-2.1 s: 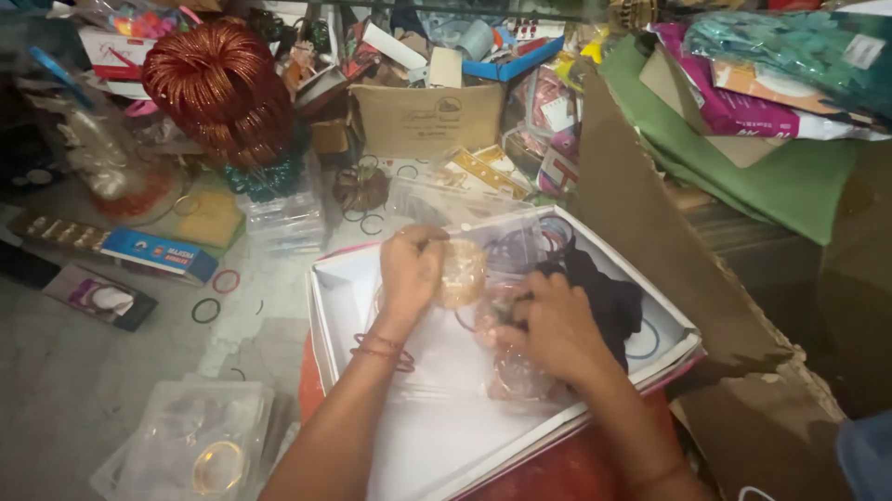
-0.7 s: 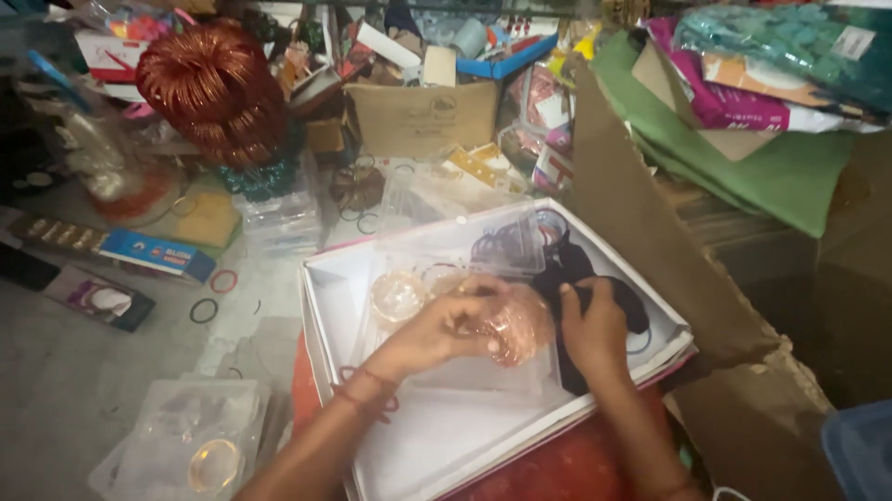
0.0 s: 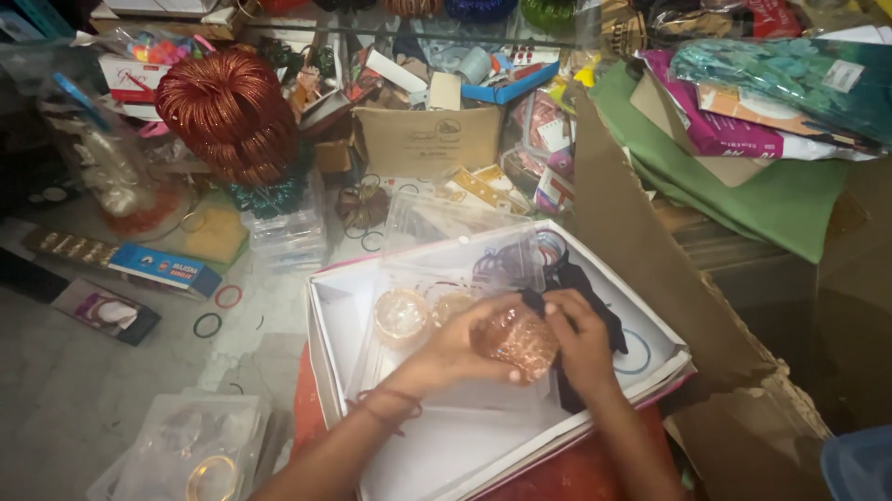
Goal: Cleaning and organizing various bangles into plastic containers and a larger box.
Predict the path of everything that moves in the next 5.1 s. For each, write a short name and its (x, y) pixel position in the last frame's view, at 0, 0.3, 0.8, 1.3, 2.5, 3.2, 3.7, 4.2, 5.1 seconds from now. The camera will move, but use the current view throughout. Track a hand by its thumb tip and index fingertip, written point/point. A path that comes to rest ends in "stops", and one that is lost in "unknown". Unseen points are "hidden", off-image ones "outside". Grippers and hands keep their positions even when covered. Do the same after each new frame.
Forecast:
black cloth: (583, 313) (567, 308) (578, 314) (561, 317) (565, 308) (568, 324) (586, 327) (505, 437) (505, 437)
copper bangle set in plastic wrap: (516, 341) (505, 341) (522, 340) (488, 318) (494, 369) (491, 365) (514, 379) (501, 402) (516, 408)
white cardboard box tray: (485, 365) (485, 365) (485, 365) (485, 365) (485, 365) (485, 365) (486, 365) (491, 375) (482, 386)
left hand: (516, 375)/(521, 302) (509, 362)/(508, 295) (504, 365)/(509, 276) (456, 277)/(510, 290) (494, 343)/(506, 334) (466, 347)/(468, 345) (461, 327)/(456, 321) (395, 278)/(386, 244) (385, 265)/(383, 243)
right hand: (550, 310)/(546, 299) (539, 344)/(541, 331) (558, 323)/(549, 303) (546, 370)/(529, 339) (532, 325)/(534, 312) (594, 308)/(602, 301) (617, 315)/(623, 300) (593, 399)/(604, 381) (566, 292)/(574, 267)

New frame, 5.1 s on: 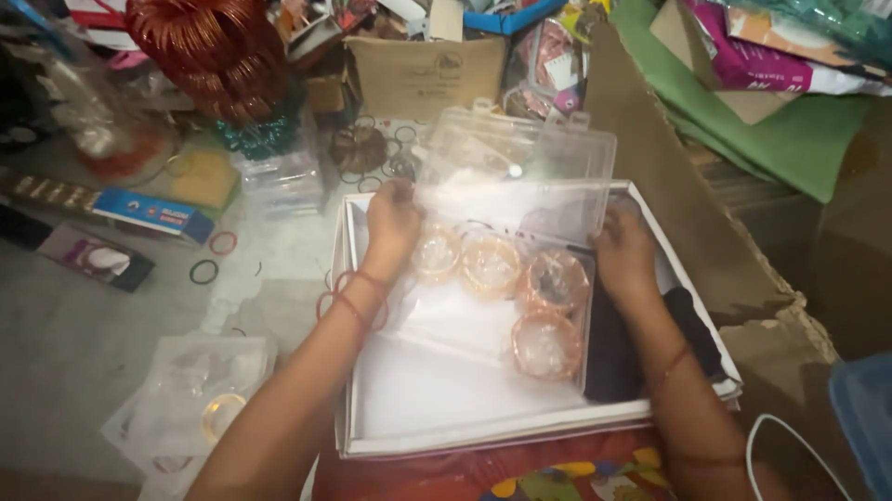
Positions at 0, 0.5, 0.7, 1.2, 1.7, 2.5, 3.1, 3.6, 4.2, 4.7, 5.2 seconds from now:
black cloth: (627, 348) (627, 348) (627, 348) (627, 348) (627, 348) (627, 348) (627, 348) (627, 348) (615, 303) (567, 250) (554, 245)
clear rectangular hinged container: (491, 285) (488, 298) (487, 294) (479, 279) (481, 267) (481, 273) (489, 268) (487, 271) (483, 261) stops
copper bangle set in plastic wrap: (545, 345) (544, 337) (547, 331) (535, 305) (540, 293) (537, 301) (543, 292) (543, 297) (547, 283) hidden hidden
pale gold bangle set: (489, 266) (487, 266) (492, 263) (475, 250) (480, 240) (477, 250) (484, 243) (483, 245) (477, 237) hidden hidden
left hand: (410, 207)/(407, 184) (385, 194)/(397, 199) (418, 234)/(413, 213) (389, 236)/(379, 214) (401, 221)/(382, 200) (417, 237)/(382, 208) (424, 250)/(387, 211) (431, 359)/(411, 230) (417, 241)/(383, 202) (399, 195)/(413, 206) (406, 211)/(404, 207)
right hand: (596, 233)/(605, 207) (623, 262)/(612, 252) (596, 298)/(596, 266) (568, 279)/(570, 249) (576, 285)/(571, 261) (559, 337)/(568, 283) (563, 336)/(573, 283) (544, 346)/(569, 283) (604, 337)/(637, 263) (507, 248)/(513, 213) (477, 222)/(483, 208)

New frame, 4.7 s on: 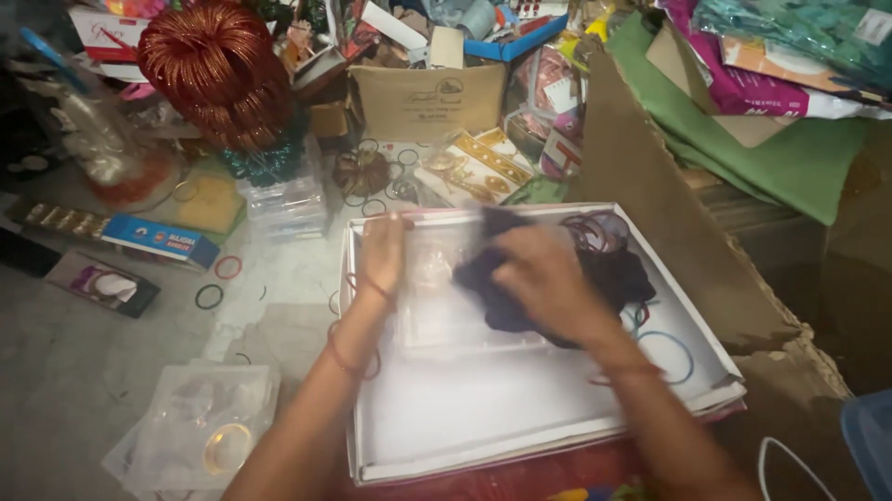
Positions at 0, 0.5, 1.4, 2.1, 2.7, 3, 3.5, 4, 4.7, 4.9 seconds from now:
black cloth: (551, 283) (544, 273) (559, 281) (490, 324) (501, 329) (493, 340) (485, 341) (506, 296) (574, 276) (547, 284)
clear rectangular hinged container: (481, 285) (477, 290) (482, 286) (486, 291) (488, 292) (494, 300) (494, 297) stops
left hand: (394, 220)/(409, 230) (401, 235)/(400, 231) (398, 227)/(406, 231) (406, 237)/(412, 233) (402, 242)/(416, 242) (407, 245)/(419, 245) (407, 238)/(421, 240) (372, 220)/(422, 224) (366, 220)/(412, 228) (364, 219)/(413, 228)
right hand: (500, 273)/(505, 239) (471, 247)/(477, 232) (492, 245)/(503, 237) (429, 366)/(424, 343) (425, 376)/(422, 356) (410, 380)/(402, 362) (410, 373)/(404, 358) (404, 288)/(405, 266) (519, 249)/(538, 242) (465, 255)/(473, 254)

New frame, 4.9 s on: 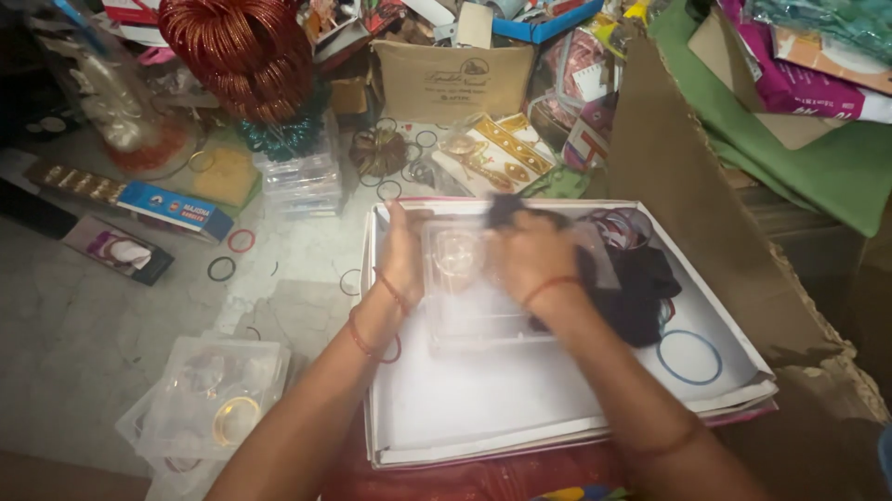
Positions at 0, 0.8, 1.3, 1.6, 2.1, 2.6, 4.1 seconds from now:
black cloth: (592, 278) (563, 270) (611, 271) (623, 274) (662, 338) (656, 299) (603, 283)
clear rectangular hinged container: (519, 281) (519, 282) (518, 281) (525, 285) (525, 283) (532, 277) (538, 278)
left hand: (390, 201)/(439, 212) (396, 206)/(437, 209) (434, 223)/(426, 214) (430, 225)/(418, 216) (447, 226)/(452, 222) (459, 245)/(458, 195) (461, 250)/(465, 197)
right hand: (494, 243)/(502, 241) (432, 231)/(444, 222) (527, 219)/(539, 215) (583, 228)/(594, 228) (625, 321)/(643, 318) (624, 254)/(640, 260) (524, 237)/(528, 227)

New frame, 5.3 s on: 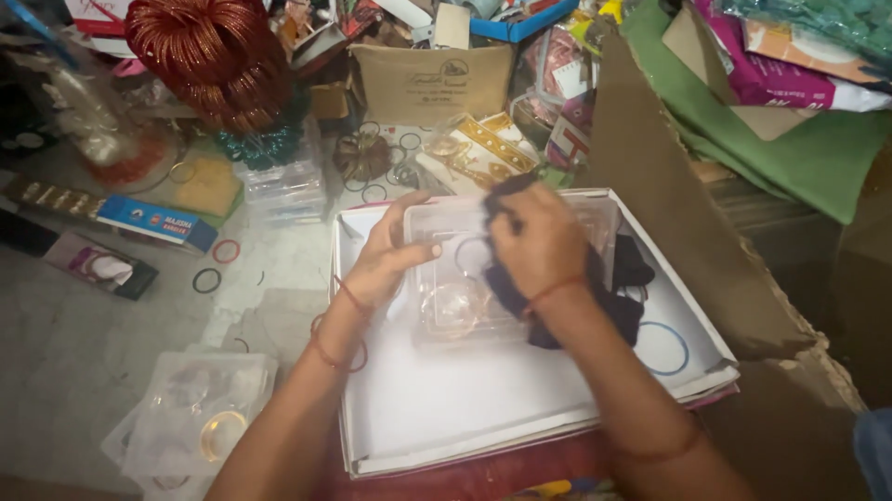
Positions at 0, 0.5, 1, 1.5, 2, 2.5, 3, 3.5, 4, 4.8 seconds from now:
black cloth: (560, 276) (552, 281) (547, 290) (602, 271) (599, 304) (605, 281) (614, 290) (553, 270) (545, 251) (541, 281)
clear rectangular hinged container: (509, 269) (511, 269) (508, 269) (506, 267) (508, 265) (503, 268) (505, 256) (505, 243) (512, 184) (507, 202)
left hand: (434, 252)/(431, 197) (439, 252)/(433, 197) (439, 252)/(431, 197) (442, 251)/(436, 201) (440, 246)/(435, 198) (443, 251)/(437, 197) (442, 206)/(456, 218) (403, 198)/(443, 205) (421, 215)/(462, 206) (452, 236)/(489, 237)
right hand: (502, 214)/(503, 203) (474, 223)/(478, 212) (488, 217)/(501, 216) (563, 205)/(572, 200) (595, 236)/(614, 238) (609, 187)/(620, 174) (564, 271)/(591, 260) (477, 302)/(463, 264) (480, 279)/(483, 233) (542, 229)/(513, 223)

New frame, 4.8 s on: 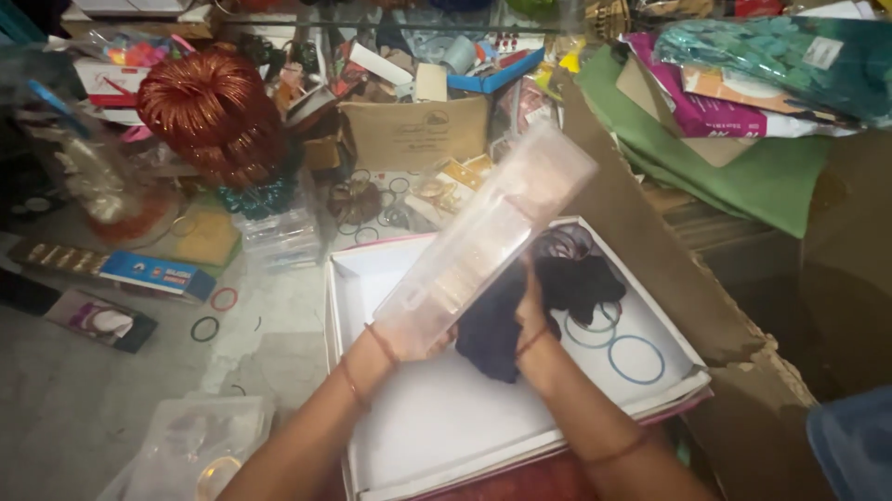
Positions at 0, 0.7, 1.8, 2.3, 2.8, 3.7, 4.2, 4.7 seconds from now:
black cloth: (523, 309) (584, 353) hidden hidden (556, 326) (582, 342) stops
clear rectangular hinged container: (485, 237) (522, 250) (171, 456) stops
clear container of green bangles: hidden hidden outside outside outside (481, 287) (480, 316) (475, 327)
left hand: (435, 270)/(468, 270) (419, 260)/(441, 254) outside outside outside (417, 279)/(412, 269) (435, 369)/(414, 270) (371, 293)/(343, 266)
right hand: (521, 259)/(495, 256) (627, 295)/(605, 290) unknown

